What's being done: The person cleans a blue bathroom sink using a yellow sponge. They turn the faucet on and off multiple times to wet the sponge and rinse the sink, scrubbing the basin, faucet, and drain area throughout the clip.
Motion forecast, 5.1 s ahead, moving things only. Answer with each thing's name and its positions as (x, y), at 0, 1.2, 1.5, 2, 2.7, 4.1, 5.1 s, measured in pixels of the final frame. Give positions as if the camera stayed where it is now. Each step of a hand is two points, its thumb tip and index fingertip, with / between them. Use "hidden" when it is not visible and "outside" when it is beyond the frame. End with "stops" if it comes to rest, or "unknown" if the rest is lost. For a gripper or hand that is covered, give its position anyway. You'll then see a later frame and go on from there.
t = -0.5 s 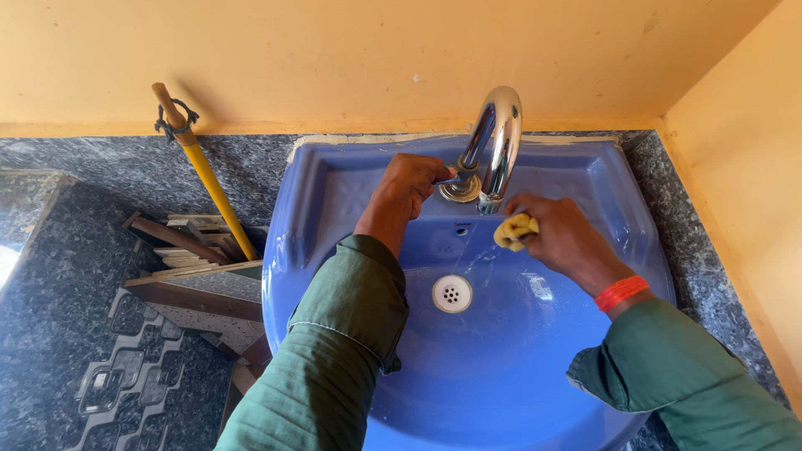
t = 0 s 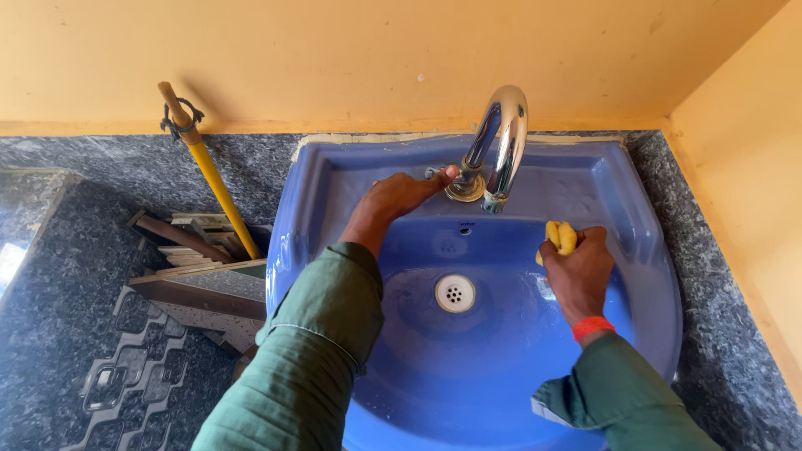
yellow sponge: (559, 238) (510, 235) (511, 238) (507, 243) (505, 254) (403, 257) (392, 241)
right hand: (546, 244)/(570, 242) (497, 241)/(516, 232) (500, 243)/(518, 238) (496, 245)/(514, 239) (489, 253)/(515, 254) (398, 262)/(409, 252) (387, 241)/(394, 224)

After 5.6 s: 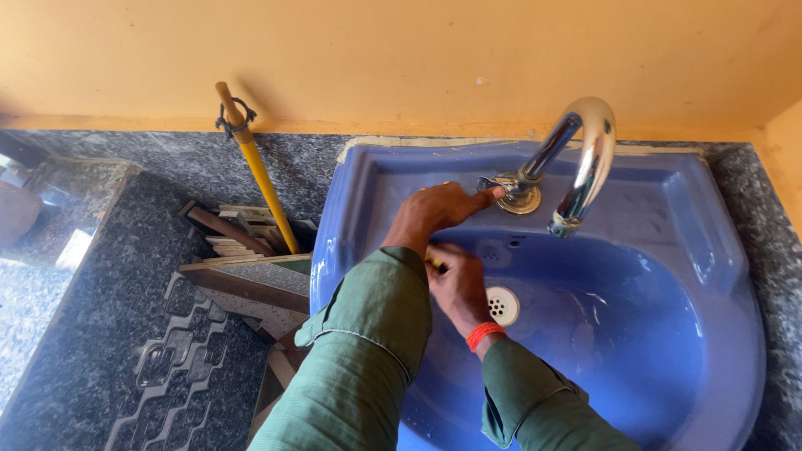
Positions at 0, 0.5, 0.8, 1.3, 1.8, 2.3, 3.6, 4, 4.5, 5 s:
yellow sponge: (435, 263) (430, 266) (434, 278) (440, 294) (452, 278) (421, 295) (430, 428) (441, 434) (469, 444) (505, 450)
left hand: (504, 191)/(460, 210) (502, 190)/(455, 214) (502, 191)/(458, 217) (499, 193)/(447, 226) (502, 188)/(449, 212) (499, 191)/(453, 213) stops
right hand: (424, 263)/(423, 252) (423, 273)/(419, 261) (422, 313)/(419, 298) (448, 301)/(450, 296) (446, 284)/(456, 282) (421, 301)/(419, 287) (453, 418)/(424, 430) (464, 437)/(436, 436) (490, 439)/outside (523, 450)/outside

